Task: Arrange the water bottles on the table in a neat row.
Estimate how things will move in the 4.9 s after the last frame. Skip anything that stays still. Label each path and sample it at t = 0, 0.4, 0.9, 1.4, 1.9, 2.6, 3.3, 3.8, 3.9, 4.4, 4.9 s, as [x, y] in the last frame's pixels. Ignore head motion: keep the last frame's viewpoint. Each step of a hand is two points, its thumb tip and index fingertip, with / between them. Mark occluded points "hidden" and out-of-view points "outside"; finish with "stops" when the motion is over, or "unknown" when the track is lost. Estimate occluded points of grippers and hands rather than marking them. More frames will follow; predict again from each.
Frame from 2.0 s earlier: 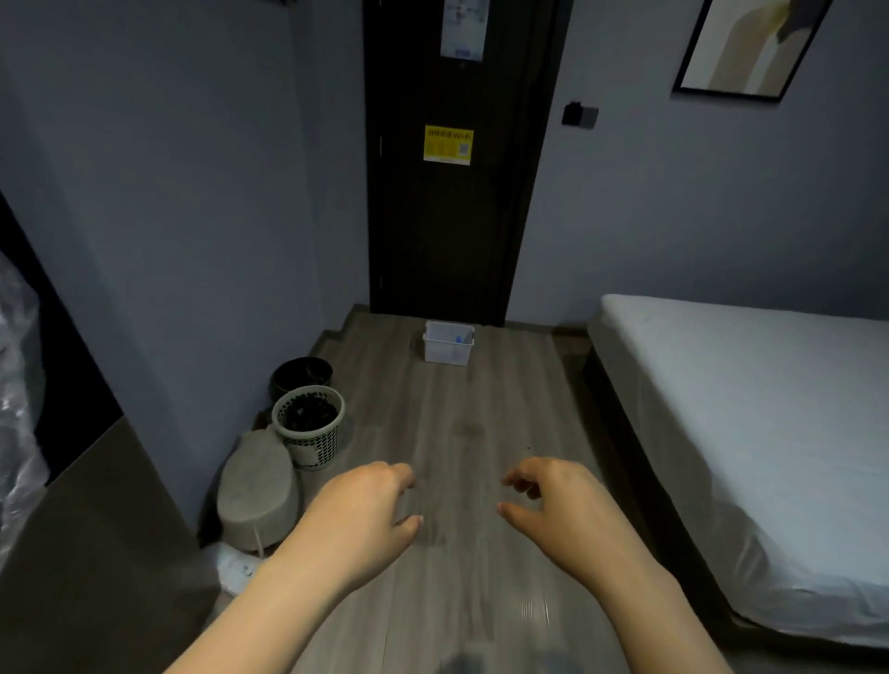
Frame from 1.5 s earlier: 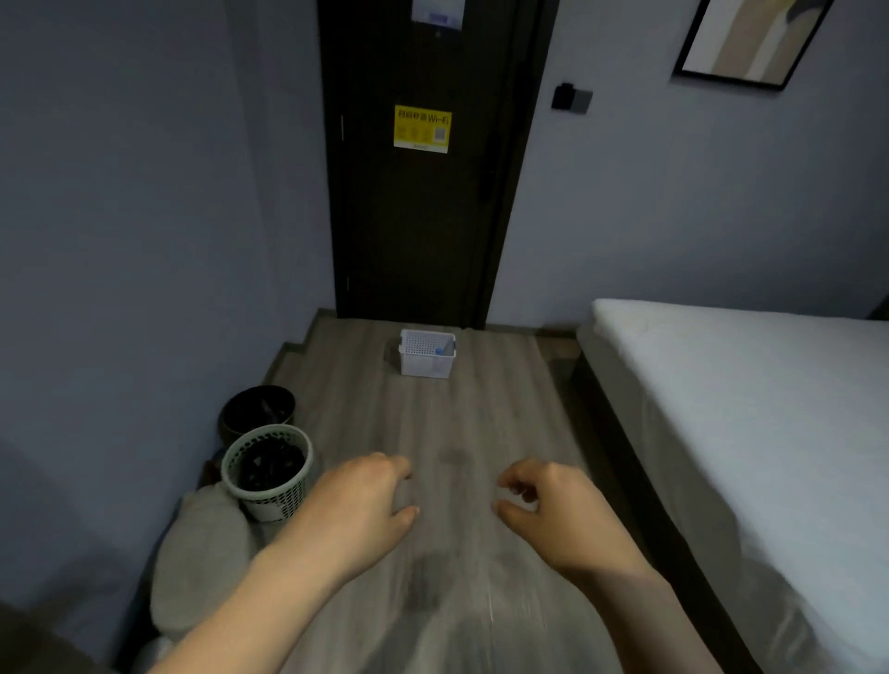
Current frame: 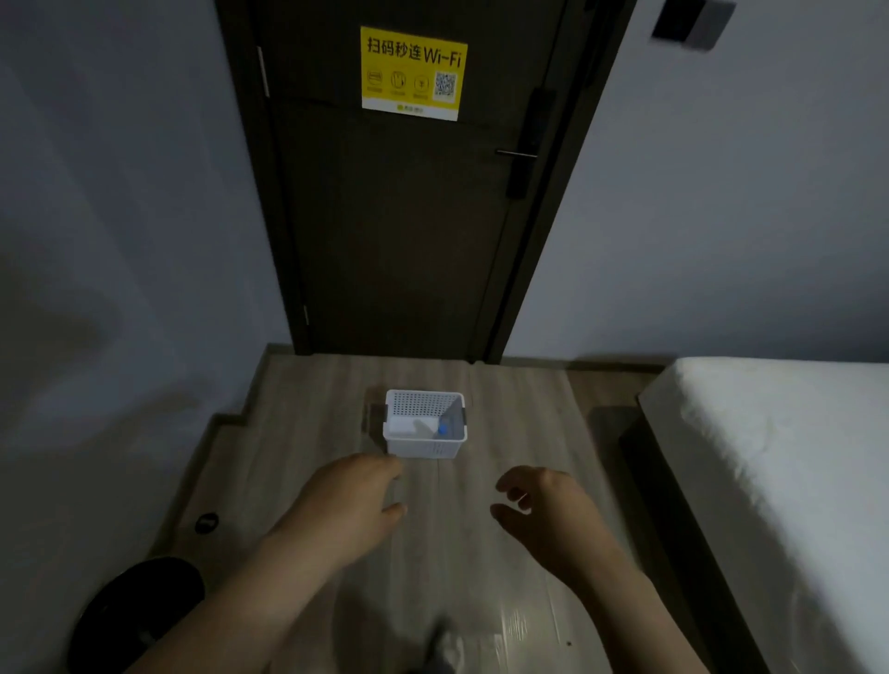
blue-capped water bottle: [442, 432] [442, 432] [442, 432] [442, 432] [442, 432] [436, 433] [429, 387] [417, 288] [414, 270] [390, 205] [304, 242]
left hand: [412, 495]/[406, 475] [429, 366]/[427, 357] [422, 340]/[418, 335] [408, 385]/[407, 384] [405, 424]/[404, 420] [401, 432]/[400, 428] [392, 393]/[389, 393] [380, 298]/[374, 300] [373, 282]/[363, 284] [337, 252]/[326, 254] [257, 323]/[234, 327]
right hand: [488, 506]/[487, 481] [487, 378]/[485, 365] [472, 345]/[470, 339] [447, 385]/[448, 378] [439, 421]/[440, 417] [437, 431]/[439, 425] [433, 385]/[433, 378] [423, 287]/[422, 276] [420, 269]/[419, 256] [385, 207]/[375, 187] [293, 240]/[287, 231]

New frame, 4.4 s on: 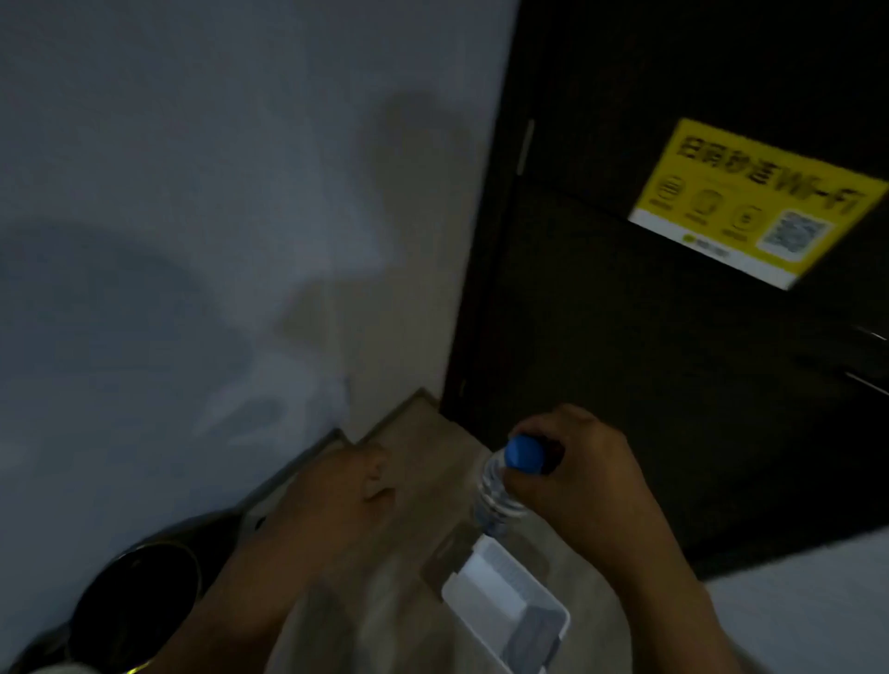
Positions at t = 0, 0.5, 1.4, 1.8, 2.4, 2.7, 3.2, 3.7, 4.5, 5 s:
blue-capped water bottle: [501, 488] [206, 575] hidden hidden hidden hidden hidden hidden hidden hidden
left hand: [397, 481]/[392, 462] [75, 647]/[65, 617] unknown
right hand: [499, 475]/[501, 432] [211, 542]/[198, 532] unknown

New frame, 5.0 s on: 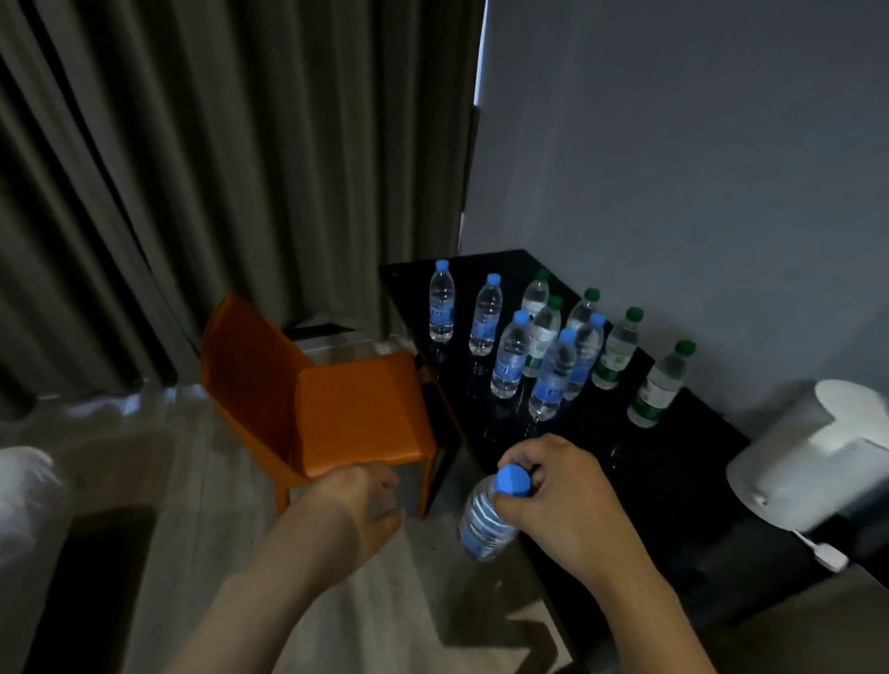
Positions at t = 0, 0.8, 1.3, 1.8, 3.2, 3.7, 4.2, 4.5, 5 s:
blue-capped water bottle: [490, 516] [484, 409] [512, 415] [523, 420] [525, 429] stops
left hand: [400, 503]/[398, 496] [418, 347]/[429, 337] [456, 344]/[464, 339] [483, 341]/[490, 338] [496, 308]/[505, 305] [481, 260]/[493, 258] [494, 251]/[504, 249] [513, 258]/[520, 256] [540, 275]/[546, 268]
right hand: [497, 502]/[499, 480] [480, 369]/[483, 357] [512, 374]/[516, 365] [525, 375]/[531, 367] [532, 328]/[536, 324] [514, 281]/[520, 280] [535, 277]/[545, 276] [545, 290]/[555, 290] [547, 302]/[558, 302]

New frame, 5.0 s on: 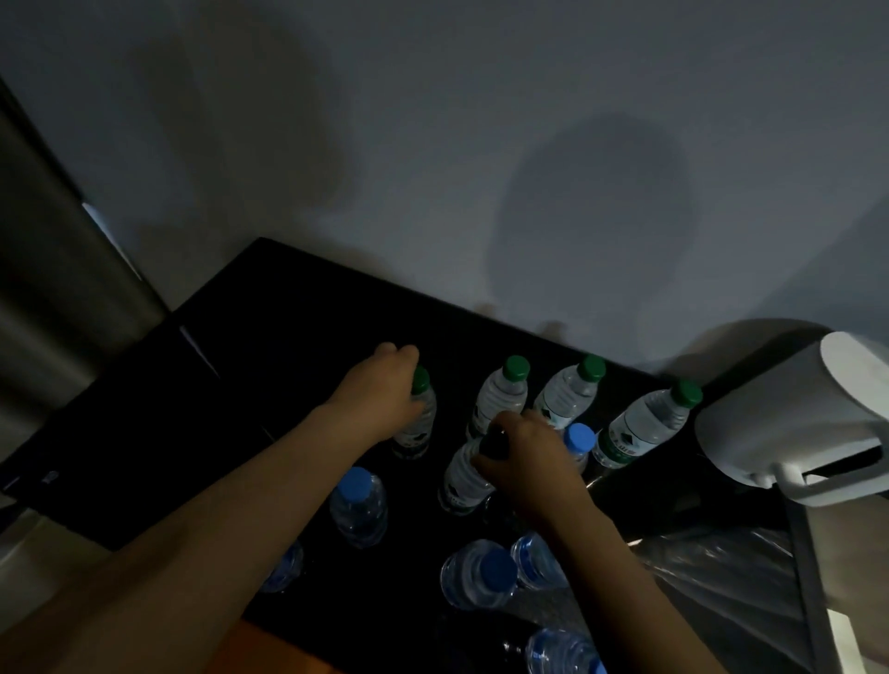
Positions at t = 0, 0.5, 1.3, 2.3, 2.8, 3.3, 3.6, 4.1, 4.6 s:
green-capped water bottle: [415, 416] [409, 418] [278, 357] [278, 223] stops
green-capped water bottle: [468, 475] [467, 471] [375, 373] [346, 260] [340, 252] [317, 233] stops
left hand: [426, 397]/[415, 362] [418, 395]/[406, 382] [264, 319]/[265, 297] [275, 194]/[269, 187] [269, 191]/[268, 186] [273, 191]/[280, 183] [273, 191]/[283, 178] stops
right hand: [477, 448]/[491, 431] [475, 447]/[485, 436] [375, 328]/[375, 318] [338, 219]/[340, 214] [331, 213]/[333, 209] [305, 192]/[310, 188] [301, 188]/[311, 187] [304, 192]/[313, 195] [302, 191]/[319, 186]

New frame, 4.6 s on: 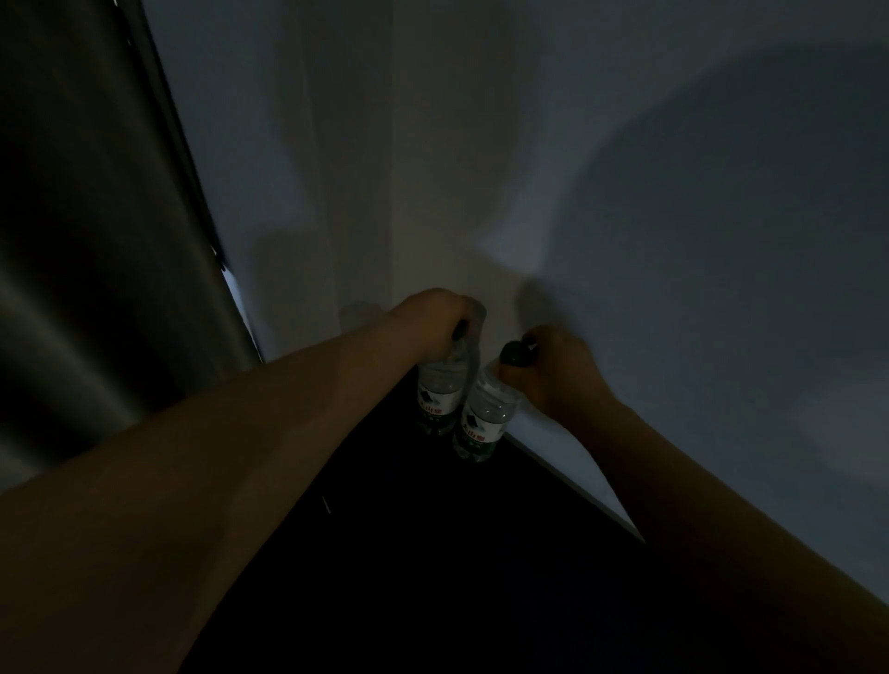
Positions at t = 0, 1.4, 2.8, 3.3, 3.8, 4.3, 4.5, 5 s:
green-capped water bottle: [442, 384] [436, 359] stops
green-capped water bottle: [488, 410] [508, 421] stops
green-capped water bottle: outside outside outside outside outside outside [596, 612] [575, 489]

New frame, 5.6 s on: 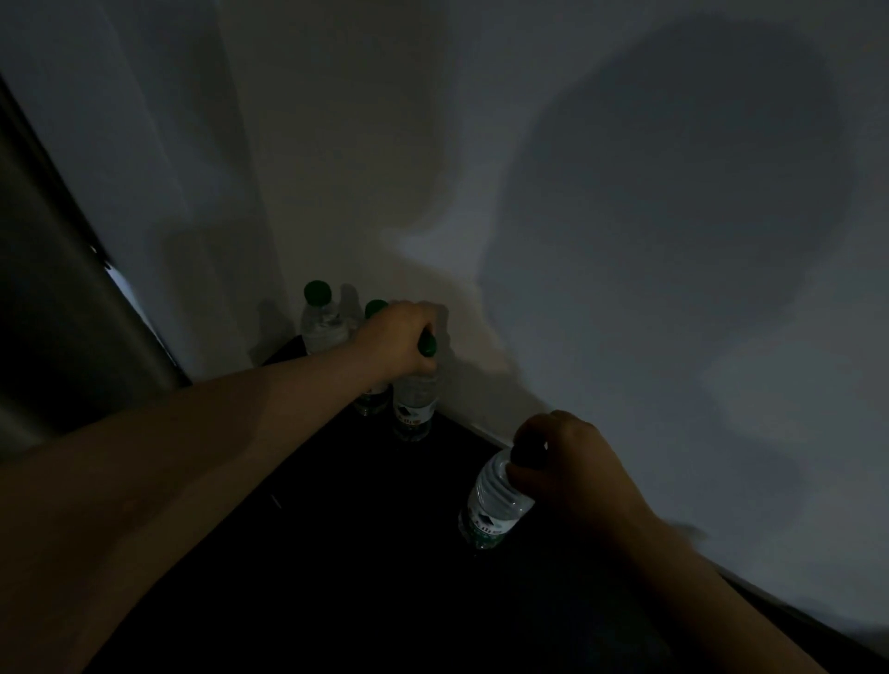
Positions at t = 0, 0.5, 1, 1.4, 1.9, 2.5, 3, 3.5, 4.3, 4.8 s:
green-capped water bottle: [497, 499] [485, 485] [466, 428] [458, 408] stops
left hand: [433, 366]/[426, 341] [416, 359]/[412, 338] [419, 350]/[417, 331] [420, 351]/[416, 332] [418, 349]/[422, 328] [421, 345]/[426, 315] [380, 400]/[376, 377] outside outside outside
right hand: [515, 454]/[519, 443] [502, 442]/[506, 430] [476, 383]/[483, 376] [463, 361]/[475, 351] [460, 367]/[472, 361] [457, 388]/[489, 359] [510, 514]/[511, 485] outside outside outside

